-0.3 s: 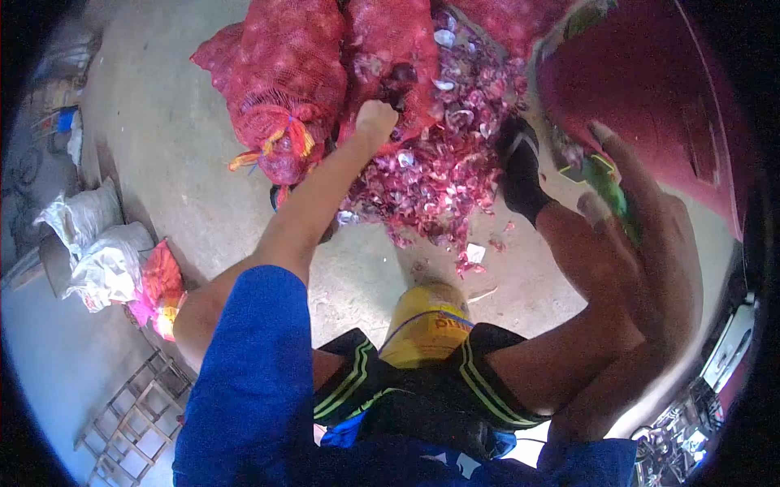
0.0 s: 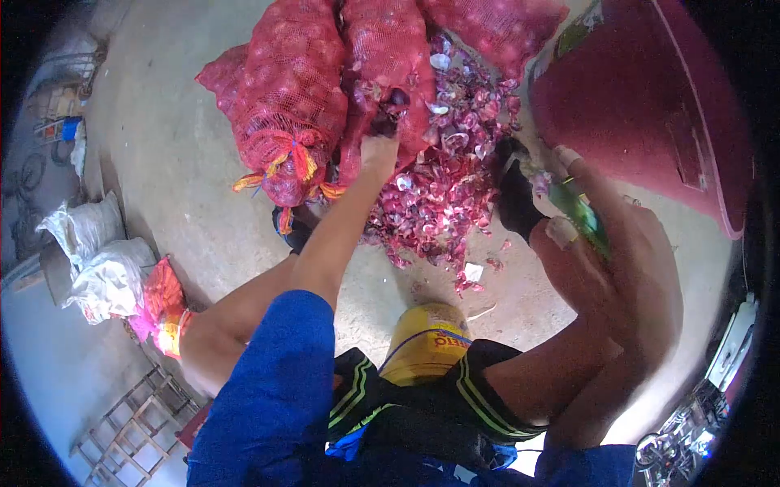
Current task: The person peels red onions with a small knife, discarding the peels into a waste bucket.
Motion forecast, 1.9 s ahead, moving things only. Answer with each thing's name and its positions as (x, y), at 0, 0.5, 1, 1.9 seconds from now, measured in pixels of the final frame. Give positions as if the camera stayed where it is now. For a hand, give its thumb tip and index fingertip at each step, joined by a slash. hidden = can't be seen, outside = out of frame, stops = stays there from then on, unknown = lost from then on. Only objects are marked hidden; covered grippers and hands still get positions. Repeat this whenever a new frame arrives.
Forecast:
small green-handled knife: (574, 207) (524, 213) (285, 320) (338, 287)
red onion: (383, 125) (367, 157) (207, 267) (258, 272)
left hand: (388, 149)/(390, 137) (337, 117)/(389, 123) (174, 283)/(203, 237) (190, 266)/(254, 268)
right hand: (567, 231)/(574, 160) (519, 241)/(523, 178) (341, 363)/(278, 282) (366, 316)/(300, 251)

